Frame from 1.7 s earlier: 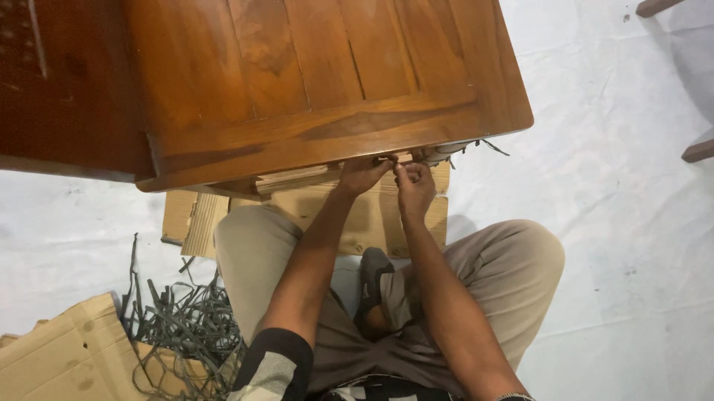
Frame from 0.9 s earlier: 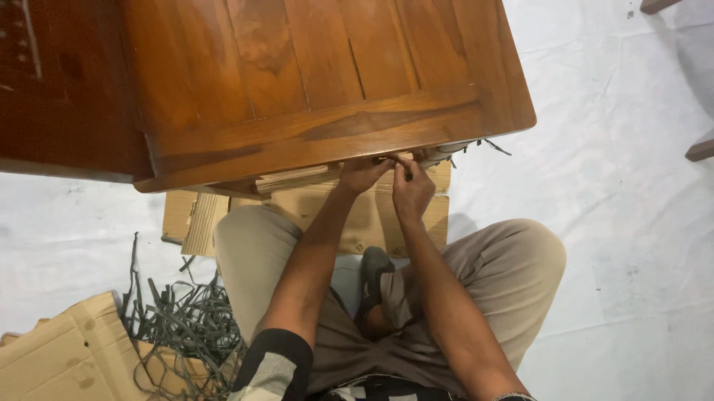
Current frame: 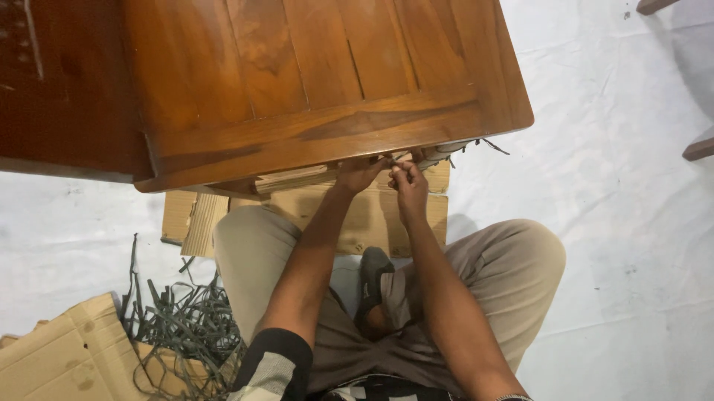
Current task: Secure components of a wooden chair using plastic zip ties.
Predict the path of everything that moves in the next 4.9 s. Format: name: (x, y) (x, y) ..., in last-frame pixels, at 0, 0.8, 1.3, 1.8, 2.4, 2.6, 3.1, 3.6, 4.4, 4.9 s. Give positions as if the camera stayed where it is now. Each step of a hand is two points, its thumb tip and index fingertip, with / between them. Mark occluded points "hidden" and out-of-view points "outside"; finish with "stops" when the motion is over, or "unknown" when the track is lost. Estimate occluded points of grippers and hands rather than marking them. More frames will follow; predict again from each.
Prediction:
left hand: (389, 157)/(391, 152) (391, 163)/(388, 164) (377, 156)/(384, 153) (382, 157)/(377, 159) (386, 157)/(386, 156) (387, 155)/(384, 155) (395, 159)/(390, 137) (381, 201)/(380, 180) (304, 246)/(293, 232) (290, 242)/(286, 231)
right hand: (395, 167)/(395, 164) (393, 169)/(393, 165) (391, 174)/(393, 177) (391, 181)/(392, 188) (391, 178)/(393, 187) (390, 179)/(392, 187) (388, 187)/(386, 193) (365, 205)/(366, 204) (321, 240)/(323, 239) (320, 237)/(323, 233)

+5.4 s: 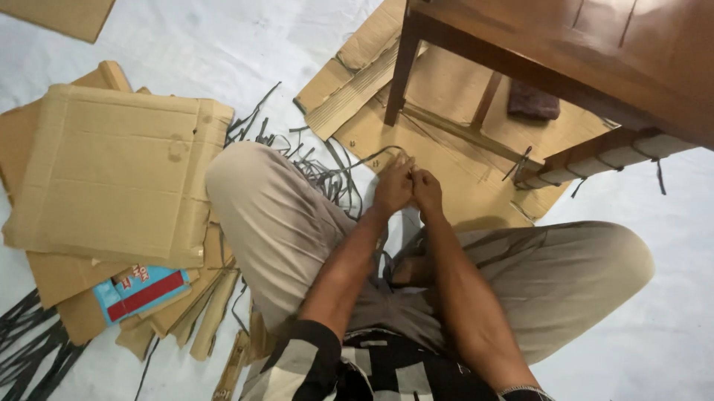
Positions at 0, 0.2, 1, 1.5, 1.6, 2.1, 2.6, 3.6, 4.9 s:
dark plastic tie strip: (387, 149) (380, 157) (412, 147) (446, 153) (452, 143) (499, 147) (499, 151) (491, 145) (510, 130)
left hand: (412, 179)/(414, 161) (381, 176)/(383, 172) (412, 149)/(416, 140) (447, 152)/(446, 144) (457, 148)/(455, 144) (502, 143)/(501, 139) (499, 136)/(501, 132) (489, 123)/(491, 123) (505, 134)/(508, 129)
right hand: (413, 167)/(411, 171) (411, 174)/(409, 178) (431, 150)/(421, 151) (456, 160)/(448, 161) (462, 163)/(457, 165) (495, 156)/(488, 160) (494, 162)/(488, 165) (488, 156)/(484, 153) (539, 137)/(511, 141)

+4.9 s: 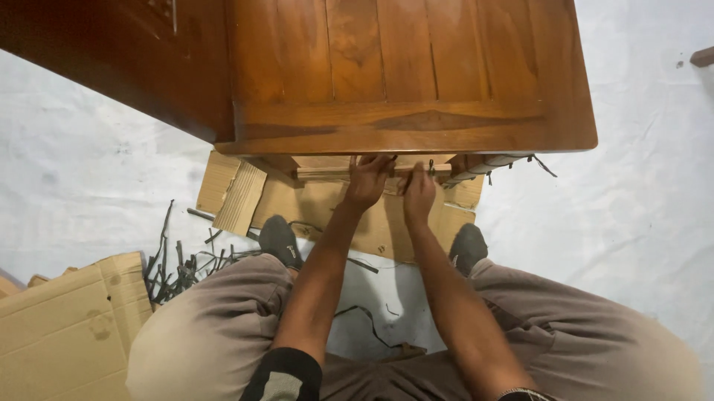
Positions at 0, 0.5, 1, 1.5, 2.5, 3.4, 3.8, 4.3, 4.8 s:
right hand: (421, 163)/(400, 175) (387, 185)/(396, 170) (395, 184)/(393, 192) (399, 191)/(399, 193) (400, 179)/(399, 175) (395, 181)/(394, 178) (393, 182)/(391, 181) (396, 179)/(394, 177) (395, 188)/(394, 190)

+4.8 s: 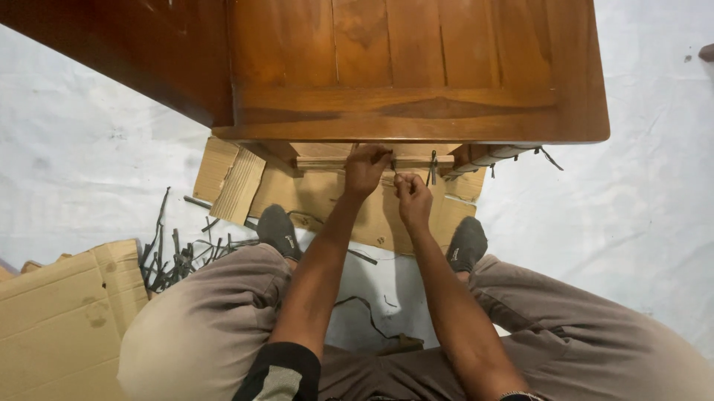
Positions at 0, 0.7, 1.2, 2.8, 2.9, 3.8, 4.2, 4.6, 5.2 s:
dark plastic tie strip: hidden hidden hidden (352, 237) (363, 262) (331, 242) (330, 193) (340, 194) (369, 183)
long folded dark plastic strip: hidden hidden hidden hidden hidden (262, 213) (285, 208) (275, 211) (264, 213)
left hand: (393, 161)/(390, 156) (394, 152)/(390, 149) (370, 157)/(372, 156) (336, 245)/(334, 240) (342, 255)/(340, 254) (296, 222)/(301, 224) (340, 211)/(334, 200) (352, 220)/(347, 206) (346, 200)/(347, 195)
right hand: (398, 178)/(397, 180) (399, 184)/(397, 188) (390, 204)/(390, 207) (366, 216)/(375, 220) (358, 217)/(367, 216) (351, 215)/(357, 218) (368, 195)/(364, 197) (367, 195)/(363, 196) (374, 189)/(368, 190)

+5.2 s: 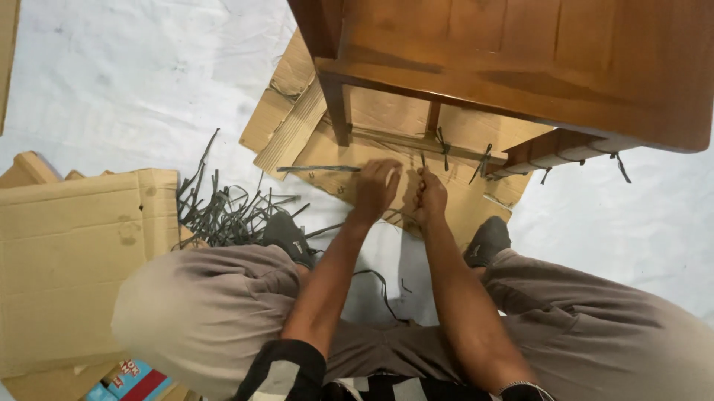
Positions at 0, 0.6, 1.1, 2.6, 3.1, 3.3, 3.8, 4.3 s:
dark plastic tie strip: (423, 164) (416, 131) (411, 145) (419, 136) (414, 125) (412, 126) (411, 128) (413, 142)
left hand: (400, 174)/(402, 168) (408, 140)/(411, 136) (414, 130)/(412, 129) (416, 137)/(415, 131) (417, 133)/(409, 133) (418, 134)/(409, 133) (418, 130)/(412, 129) (419, 133)/(416, 130)
right hand: (427, 171)/(419, 171) (412, 157)/(413, 148) (410, 157)/(410, 146) (421, 119)/(415, 128) (431, 141)/(419, 149) (419, 154)/(423, 150) (407, 151)/(408, 146) (411, 157)/(409, 161)

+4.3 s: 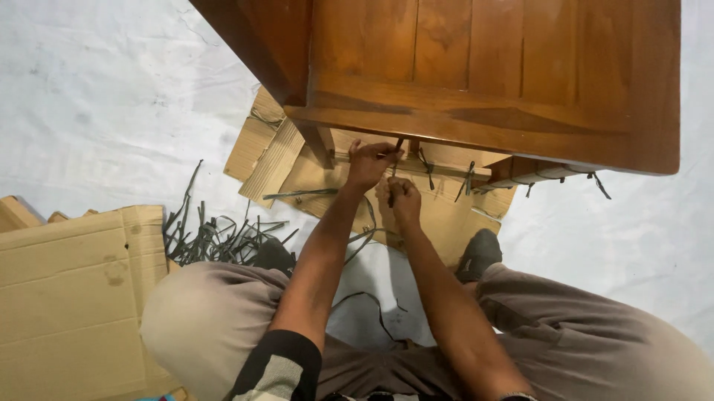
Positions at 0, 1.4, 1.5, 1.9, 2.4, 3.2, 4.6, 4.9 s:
right hand: (394, 179)/(393, 184) (403, 170)/(407, 168) (402, 169)/(410, 170) (403, 170)/(402, 167) (395, 174)/(392, 173) (398, 173)/(398, 170) (398, 180)/(395, 186) (399, 182)/(396, 186)

